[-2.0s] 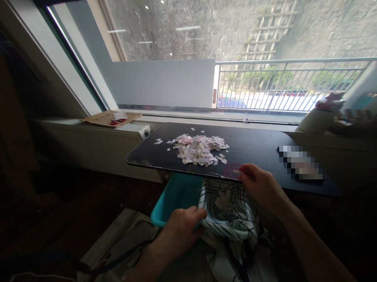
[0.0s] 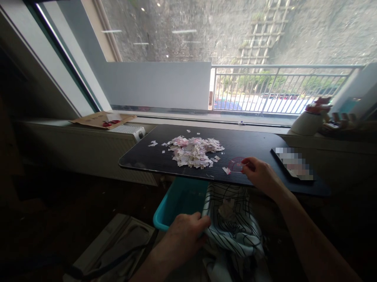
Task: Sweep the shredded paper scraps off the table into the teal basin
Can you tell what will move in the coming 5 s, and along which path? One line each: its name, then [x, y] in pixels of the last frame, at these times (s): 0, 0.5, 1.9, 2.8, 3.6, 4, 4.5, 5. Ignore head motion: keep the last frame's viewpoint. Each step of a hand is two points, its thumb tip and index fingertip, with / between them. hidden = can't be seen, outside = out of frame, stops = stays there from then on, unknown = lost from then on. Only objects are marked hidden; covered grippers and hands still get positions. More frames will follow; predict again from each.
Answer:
pink transparent protractor: [237, 165] [238, 170] [239, 175] [238, 169] [240, 162] [239, 182] [223, 156] [221, 161]
right hand: [242, 167]/[239, 164] [247, 171]/[244, 168] [248, 176]/[245, 172] [244, 171]/[242, 167] [247, 164]/[246, 163] [250, 186]/[247, 183] [226, 158]/[226, 154] [226, 160]/[225, 158]

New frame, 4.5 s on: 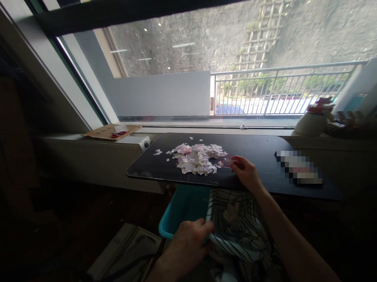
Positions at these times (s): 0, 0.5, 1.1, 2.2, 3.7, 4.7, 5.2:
pink transparent protractor: [227, 161] [225, 166] [226, 167] [222, 165] [222, 166] [233, 170] [232, 177]
teal plastic basin: [186, 211] [186, 211] [186, 212] [185, 211] [177, 211] stops
basket lined with striped cloth: [235, 221] [236, 222] [236, 222] [235, 222] [226, 218] stops
white paper scrap: [214, 171] [214, 171] [218, 177] [215, 177] [215, 177] [224, 184] hidden
left hand: [208, 243]/[211, 237] [211, 245]/[212, 237] [209, 243]/[212, 238] [207, 242]/[210, 236] [198, 237]/[202, 233] [197, 236]/[203, 231] [203, 237]/[205, 231]
right hand: [230, 163]/[230, 158] [230, 165]/[229, 163] [233, 166]/[231, 164] [228, 165]/[226, 162] [229, 166]/[226, 163] [241, 169]/[238, 167] [240, 172]/[237, 171]

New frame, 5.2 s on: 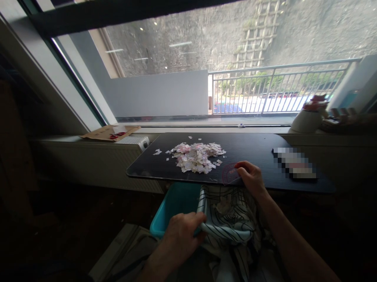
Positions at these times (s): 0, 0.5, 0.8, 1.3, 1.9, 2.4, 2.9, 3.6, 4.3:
pink transparent protractor: [231, 174] [228, 159] [227, 162] [229, 166] [227, 169] [229, 173] [220, 165] [227, 165] [231, 166]
pinkish paper scrap: hidden [218, 165] [218, 165] [222, 172] [220, 178] hidden hidden hidden hidden
left hand: [204, 232]/[206, 226] [202, 236]/[206, 230] stops
right hand: [238, 169]/[235, 168] [233, 158]/[232, 156] [234, 161]/[233, 158] [236, 162]/[234, 161] [236, 167]/[234, 164] [236, 167]/[234, 166] [225, 164]/[223, 162] [234, 164]/[232, 162] [238, 164]/[236, 163]

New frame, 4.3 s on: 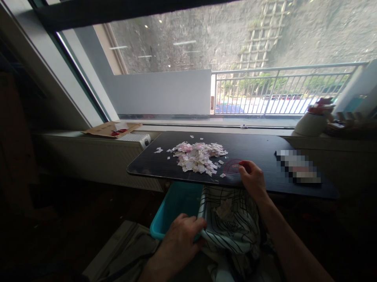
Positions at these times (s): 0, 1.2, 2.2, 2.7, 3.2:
pink transparent protractor: [233, 167] [235, 171] [233, 175] [233, 175] [231, 168]
white paper scrap: [223, 175] [227, 179] [221, 181] [222, 185] hidden

